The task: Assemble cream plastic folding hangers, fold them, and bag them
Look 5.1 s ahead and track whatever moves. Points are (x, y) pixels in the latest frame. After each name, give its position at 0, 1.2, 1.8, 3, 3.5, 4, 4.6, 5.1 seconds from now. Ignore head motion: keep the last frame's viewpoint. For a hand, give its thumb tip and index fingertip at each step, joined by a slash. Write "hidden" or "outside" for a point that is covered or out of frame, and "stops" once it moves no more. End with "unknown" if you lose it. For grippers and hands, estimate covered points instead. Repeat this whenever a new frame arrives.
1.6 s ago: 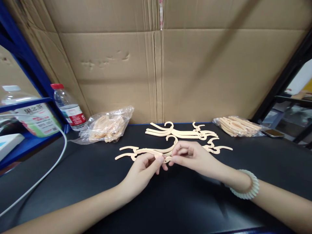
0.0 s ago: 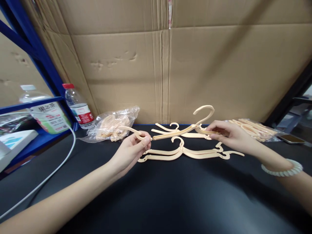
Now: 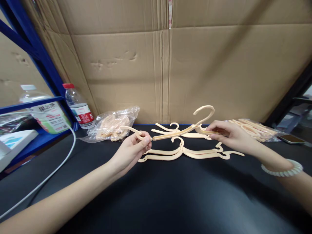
cream plastic folding hanger: (191, 128) (188, 135) (179, 127) (181, 157) (184, 154) stops
cream hanger end piece: (137, 133) (143, 139) (135, 137) (136, 162) (140, 156) stops
left hand: (153, 138)/(149, 141) (154, 152)/(147, 149) (148, 143)/(143, 143) (169, 192)/(178, 189) (168, 189)/(178, 183) stops
right hand: (209, 134)/(207, 134) (208, 135)/(204, 135) (205, 137)/(202, 138) (211, 161)/(209, 162) (213, 159)/(214, 161) (211, 157)/(214, 159) stops

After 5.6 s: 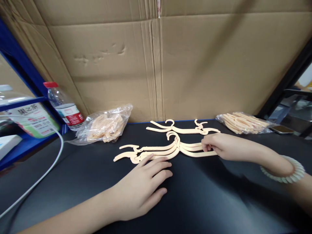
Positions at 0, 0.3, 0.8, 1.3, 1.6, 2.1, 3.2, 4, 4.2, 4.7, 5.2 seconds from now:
cream plastic folding hanger: (172, 129) (172, 129) (172, 129) (172, 129) (172, 129) (172, 129) (172, 129) (172, 129) (172, 129) (176, 130) (181, 117)
cream hanger end piece: (199, 125) (199, 125) (199, 125) (199, 125) (199, 125) (200, 124) (207, 117) (152, 156) (154, 158) (152, 159) (126, 141)
left hand: (163, 189)/(175, 180) (163, 189)/(175, 179) (163, 189)/(175, 180) (162, 189)/(175, 180) (163, 189)/(174, 180) (162, 186)/(174, 179) (165, 189)/(179, 185) (166, 159)/(161, 166) (167, 161)/(163, 165) (170, 167)/(162, 169) (147, 142)/(147, 142)
right hand: (217, 149)/(210, 154) (211, 142)/(208, 147) (214, 139)/(197, 139) (215, 125)/(207, 126) (208, 126)/(201, 125) (202, 128)/(196, 131) (209, 115)/(205, 116) (187, 139)/(183, 142) (196, 135)/(192, 135) (193, 132)/(194, 134) (204, 124)/(201, 124)

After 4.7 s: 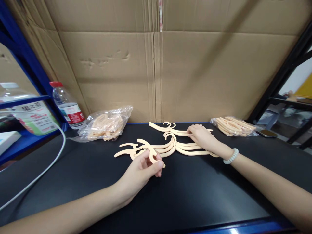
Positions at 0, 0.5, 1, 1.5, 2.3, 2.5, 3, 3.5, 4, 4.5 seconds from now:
cream plastic folding hanger: (173, 131) (177, 119) (178, 116) (180, 117) (180, 123) (176, 123) (178, 122) (179, 123) (178, 126) (171, 120)
cream hanger end piece: (152, 151) (130, 137) (127, 134) (128, 129) (131, 134) (131, 135) (131, 134) (131, 134) (132, 137) (128, 138)
left hand: (167, 161)/(159, 163) (147, 138)/(146, 139) (145, 135)/(141, 137) (140, 134)/(136, 136) (144, 138)/(138, 140) (144, 140)/(137, 141) (142, 140)/(136, 141) (141, 140)/(136, 141) (143, 143)/(138, 143) (140, 141)/(135, 141)
right hand: (189, 133)/(189, 135) (198, 125)/(196, 125) (197, 129)/(195, 131) (199, 129)/(197, 130) (199, 129)/(196, 129) (197, 130)/(194, 131) (198, 128)/(195, 129) (198, 128)/(197, 129) (198, 129)/(196, 130) (196, 130)/(192, 130)

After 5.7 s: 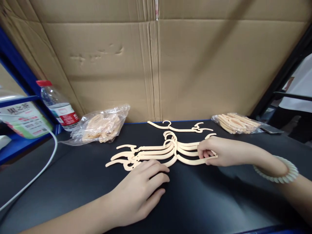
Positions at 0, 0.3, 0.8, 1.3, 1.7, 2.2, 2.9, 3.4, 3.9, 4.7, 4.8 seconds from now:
cream plastic folding hanger: (169, 127) (169, 127) (169, 127) (169, 127) (169, 127) (169, 127) (170, 127) (185, 111) (194, 124) (190, 130) (188, 130)
cream hanger end piece: (196, 129) (196, 129) (196, 129) (196, 128) (198, 118) (155, 165) (147, 155) (127, 140) (127, 142) (130, 145) (130, 145)
left hand: (161, 188)/(171, 186) (160, 188)/(171, 185) (161, 188)/(172, 185) (162, 187)/(173, 187) (162, 187)/(175, 184) (163, 165)/(165, 168) (158, 157)/(158, 169) (147, 145)/(142, 143) (144, 143)/(141, 148) (147, 148)/(141, 153) (146, 149)/(139, 153)
right hand: (211, 159)/(205, 163) (210, 154)/(206, 157) (205, 126)/(198, 128) (196, 127)/(190, 128) (199, 120)/(194, 121) (171, 165)/(168, 164) (194, 131)/(193, 133) (206, 127)/(205, 125) (210, 134)/(212, 132) (206, 135)/(210, 135) (206, 135)/(209, 135)

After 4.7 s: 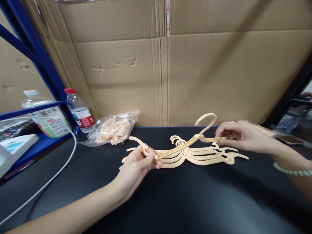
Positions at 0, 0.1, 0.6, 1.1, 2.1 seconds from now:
cream plastic folding hanger: (199, 136) (197, 136) (191, 139) (178, 131) (186, 155)
cream hanger end piece: (144, 148) (143, 148) (140, 148) (134, 145) (136, 175)
left hand: (158, 152)/(152, 156) (157, 152)/(151, 156) (152, 154)/(146, 156) (150, 148)/(142, 151) (174, 205)/(180, 204)
right hand: (216, 142)/(220, 142) (215, 142)/(219, 142) (212, 140)/(215, 142) (208, 145)/(208, 144) (221, 163)/(220, 163)

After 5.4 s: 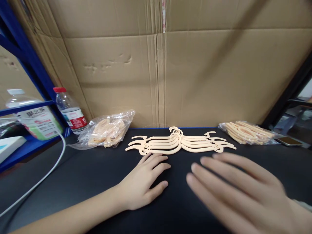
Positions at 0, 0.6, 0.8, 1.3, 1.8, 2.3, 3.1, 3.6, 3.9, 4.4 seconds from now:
cream plastic folding hanger: (180, 144) (177, 143) (174, 141) (175, 142) (175, 142) (179, 142) stops
cream plastic folding hanger: (180, 146) (178, 146) (174, 144) (175, 145) (175, 144) (179, 145) (179, 145) (181, 143) (194, 126) (181, 139)
cream hanger end piece: (140, 150) (140, 150) (140, 150) (140, 150) (140, 150) (140, 150) (140, 150) (140, 153) (143, 132) (141, 142)
left hand: (165, 183)/(174, 169) (162, 181)/(166, 160) (160, 176)/(162, 157) (158, 177)/(166, 166) (159, 179)/(168, 168) (159, 179)/(168, 168) (158, 180)/(168, 169) (158, 182)/(170, 173) (159, 175)/(166, 167) (152, 157)/(146, 142)

